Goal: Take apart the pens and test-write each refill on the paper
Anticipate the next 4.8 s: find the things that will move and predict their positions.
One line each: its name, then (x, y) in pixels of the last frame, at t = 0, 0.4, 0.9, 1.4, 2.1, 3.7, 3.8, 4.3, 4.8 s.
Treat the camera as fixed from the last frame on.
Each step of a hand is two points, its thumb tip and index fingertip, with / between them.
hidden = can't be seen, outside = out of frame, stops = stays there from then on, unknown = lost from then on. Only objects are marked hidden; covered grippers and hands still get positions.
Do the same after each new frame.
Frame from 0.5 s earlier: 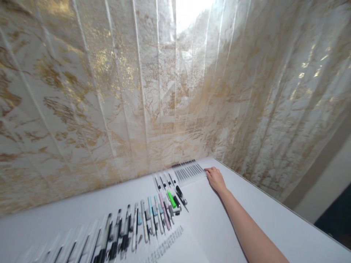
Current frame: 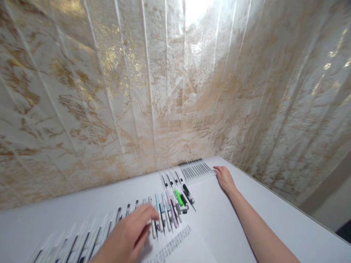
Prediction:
clear pen barrel: (162, 181) (160, 184) (158, 187) (151, 182) (156, 174) outside outside outside outside
black ink refill: (164, 180) (164, 180) (157, 188) (152, 183) (157, 174) hidden outside outside (157, 254)
left hand: (149, 225)/(158, 226) (160, 179)/(167, 179) (157, 185)/(158, 182) (150, 187)/(151, 182) (158, 180)/(157, 177) outside outside outside outside

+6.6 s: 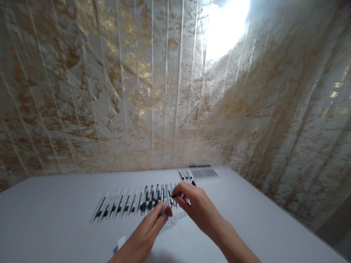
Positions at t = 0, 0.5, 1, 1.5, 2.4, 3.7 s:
left hand: (168, 213)/(172, 212) (168, 214)/(174, 213) (169, 219)/(174, 224) (168, 215)/(172, 221) (162, 212)/(166, 219) (160, 212)/(166, 214)
right hand: (178, 199)/(173, 199) (175, 202)/(171, 206) (171, 208)/(174, 217) (169, 203)/(173, 213) (168, 202)/(175, 216) (168, 202)/(175, 211)

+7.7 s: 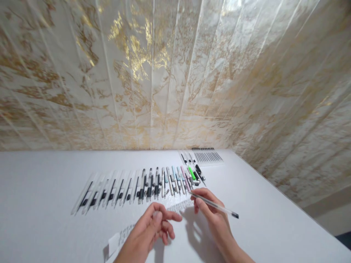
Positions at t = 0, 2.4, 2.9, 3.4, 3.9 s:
clear pen barrel: (213, 204) (226, 156) stops
clear pen barrel: (182, 158) (182, 158) (185, 156) (175, 159) (172, 160)
black ink refill: (183, 157) (183, 157) (186, 158) (175, 161) (172, 158)
left hand: (163, 208)/(168, 218) (189, 186)/(196, 191) (186, 158)/(187, 155) (174, 159)/(175, 156) (171, 158)/(171, 156)
right hand: (197, 198)/(194, 196) (231, 159)/(231, 158) stops

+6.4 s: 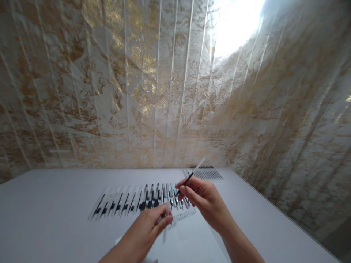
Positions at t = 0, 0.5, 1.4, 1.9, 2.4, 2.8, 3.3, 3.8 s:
clear pen barrel: (167, 222) (170, 224) (156, 208) (163, 205) (163, 208) (166, 208) (165, 202) (166, 204)
black ink refill: (190, 176) (167, 205) hidden hidden hidden hidden hidden hidden
left hand: (175, 216)/(167, 227) (176, 219)/(172, 231) (165, 196)/(167, 207) (170, 205)/(169, 217) (171, 206)/(168, 220) (173, 209)/(166, 222) (167, 206)/(163, 217) (167, 207)/(163, 217)
right hand: (179, 187)/(176, 191) (169, 201)/(164, 198) (160, 211)/(161, 212) (179, 196)/(173, 196) (177, 200)/(172, 199) (172, 200)/(176, 206) (172, 195)/(177, 206) (172, 192)/(180, 211)

